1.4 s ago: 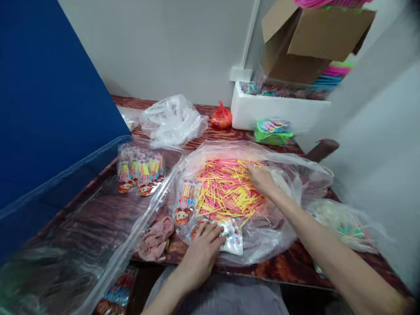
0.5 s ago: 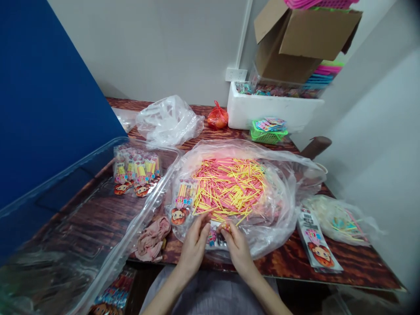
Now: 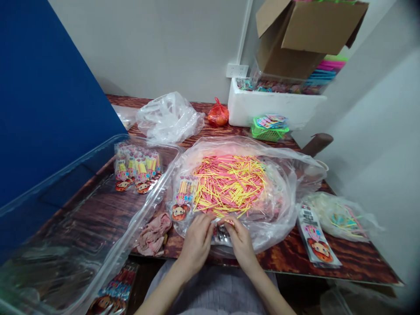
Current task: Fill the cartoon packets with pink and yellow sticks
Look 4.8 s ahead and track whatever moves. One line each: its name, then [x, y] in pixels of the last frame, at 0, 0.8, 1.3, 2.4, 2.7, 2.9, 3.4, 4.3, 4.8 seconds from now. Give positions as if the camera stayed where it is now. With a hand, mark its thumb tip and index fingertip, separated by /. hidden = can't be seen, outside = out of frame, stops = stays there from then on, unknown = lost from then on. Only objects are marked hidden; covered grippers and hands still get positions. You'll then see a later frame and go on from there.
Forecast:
first bunch of pink and yellow sticks: [228, 222] [235, 226] [232, 230] [243, 219] [250, 217] [271, 214] [377, 220] hidden hidden
left hand: [213, 225]/[219, 219] [215, 220]/[220, 217] [227, 229]/[232, 230] [211, 220]/[214, 225] [220, 224]/[222, 230] [227, 225]/[227, 233] [215, 229]/[218, 219] [220, 228]/[217, 213] [215, 220]/[216, 223]
right hand: [226, 223]/[220, 226] [232, 226]/[224, 224] [233, 230]/[223, 227] [241, 222]/[237, 221] [247, 220]/[242, 216] [269, 218]/[265, 219] [364, 213]/[360, 217] [240, 181]/[238, 182] [243, 195]/[242, 198]

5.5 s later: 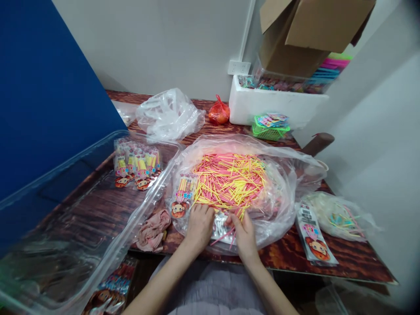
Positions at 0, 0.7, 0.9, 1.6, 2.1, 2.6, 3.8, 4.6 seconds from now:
second bunch of pink and yellow sticks: [239, 215] [228, 215] [240, 209] [234, 217] [230, 213] [230, 220] [236, 223] [233, 224]
clear cartoon girl packet: [216, 227] [208, 227] [218, 227] [218, 230] [201, 226] [216, 229] [209, 227] [209, 227]
left hand: [213, 214]/[213, 219] [219, 235]/[222, 232] [220, 234]/[219, 238] [218, 218]/[221, 222] [224, 223]/[223, 228] [217, 224]/[219, 228] [203, 205]/[205, 213] [200, 211]/[205, 211]
right hand: [234, 213]/[232, 214] [225, 219]/[225, 206] [236, 210]/[233, 205] [233, 209]/[232, 208] [231, 201]/[233, 201] [227, 218]/[225, 219] [230, 222]/[224, 224] [227, 222]/[221, 226]

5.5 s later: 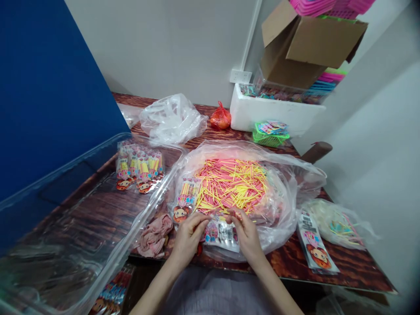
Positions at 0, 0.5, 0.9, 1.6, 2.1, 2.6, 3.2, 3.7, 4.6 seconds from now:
second bunch of pink and yellow sticks: [234, 216] [255, 187] [228, 203] [205, 214] hidden hidden hidden hidden hidden
clear cartoon girl packet: [211, 232] [209, 231] [209, 235] [202, 225] [186, 194] [186, 196] [184, 200] stops
bunch of mostly pink sticks: hidden hidden hidden hidden hidden hidden [246, 176] [230, 222] [240, 219]
clear cartoon girl packet: hidden hidden hidden [217, 233] [217, 233] [217, 233] [217, 233] [217, 233] [225, 236]
left hand: [207, 220]/[212, 223] [209, 219]/[214, 220] [213, 220]/[216, 219] [202, 212]/[201, 211] [186, 193]/[180, 182] [187, 197]/[186, 189] [199, 202]/[200, 191] [223, 224]/[226, 209] [225, 232]/[223, 226]
right hand: [233, 216]/[229, 214] [246, 184]/[243, 185] [231, 195]/[228, 197] [214, 213]/[209, 204] [234, 176]/[228, 177] [233, 171]/[230, 173] [242, 178]/[239, 182] [228, 225]/[223, 226] [236, 219]/[231, 218]

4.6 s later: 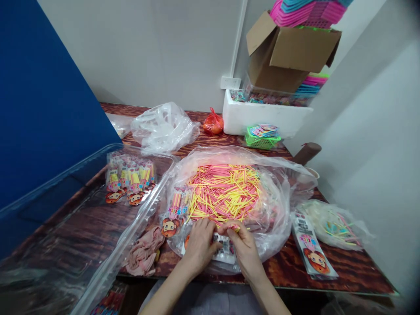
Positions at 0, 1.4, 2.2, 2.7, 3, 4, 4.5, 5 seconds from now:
bunch of mostly pink sticks: [232, 227] [231, 234] [229, 241] [225, 241] [223, 241] [229, 236] [235, 213] [222, 225]
clear cartoon girl packet: [219, 247] [208, 244] [206, 245] [207, 245] [205, 245] [205, 245] [203, 252] [203, 255]
left hand: [220, 242]/[217, 236] [197, 223]/[201, 225] [200, 228]/[204, 233] [198, 229]/[202, 231] [197, 228]/[201, 231] [196, 235]/[201, 236] [205, 239]/[208, 245] [207, 241]/[209, 246]
right hand: [228, 228]/[223, 228] [227, 234]/[221, 238] [224, 241]/[217, 247] [220, 243]/[214, 248] [218, 242]/[213, 246] [226, 239]/[221, 239] [236, 207]/[234, 207] [226, 218]/[221, 218]

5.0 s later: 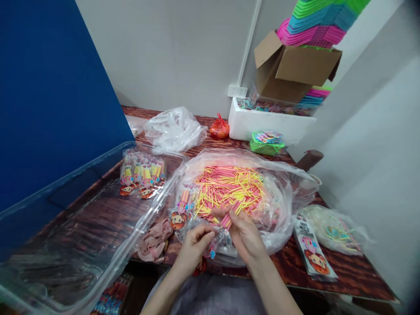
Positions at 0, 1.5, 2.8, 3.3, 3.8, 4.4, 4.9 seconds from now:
bunch of mostly pink sticks: [230, 216] [215, 235] hidden hidden hidden hidden hidden
clear cartoon girl packet: [209, 246] [209, 245] [181, 204] stops
right hand: [233, 209]/[228, 210] [225, 218]/[222, 222] [221, 232]/[219, 238] [220, 236]/[216, 240] [249, 201]/[243, 202] [242, 194]/[239, 193] [244, 183]/[244, 188]

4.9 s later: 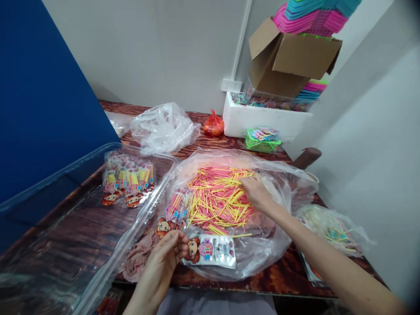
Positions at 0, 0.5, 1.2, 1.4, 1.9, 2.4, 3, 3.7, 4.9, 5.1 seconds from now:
bunch of yellow sticks: [244, 180] [233, 228] [229, 247] [229, 249] [241, 216] [233, 226] [226, 247] [236, 247] [237, 247] [245, 238]
left hand: [182, 236]/[183, 238] [205, 217]/[199, 203] [224, 217]/[229, 226] [220, 219]/[226, 213] [225, 247]/[225, 261] [212, 243]/[216, 250] [211, 248]/[215, 245] [215, 236]/[215, 242] [201, 235]/[207, 233] [201, 234]/[207, 234]
right hand: [241, 187]/[240, 192] [222, 225]/[229, 234] [221, 243]/[221, 248] [219, 238]/[219, 240] [239, 206]/[239, 209] [224, 232]/[221, 229] [220, 245]/[213, 244] [228, 243]/[221, 241] [229, 246]/[223, 248] [240, 235]/[237, 236]

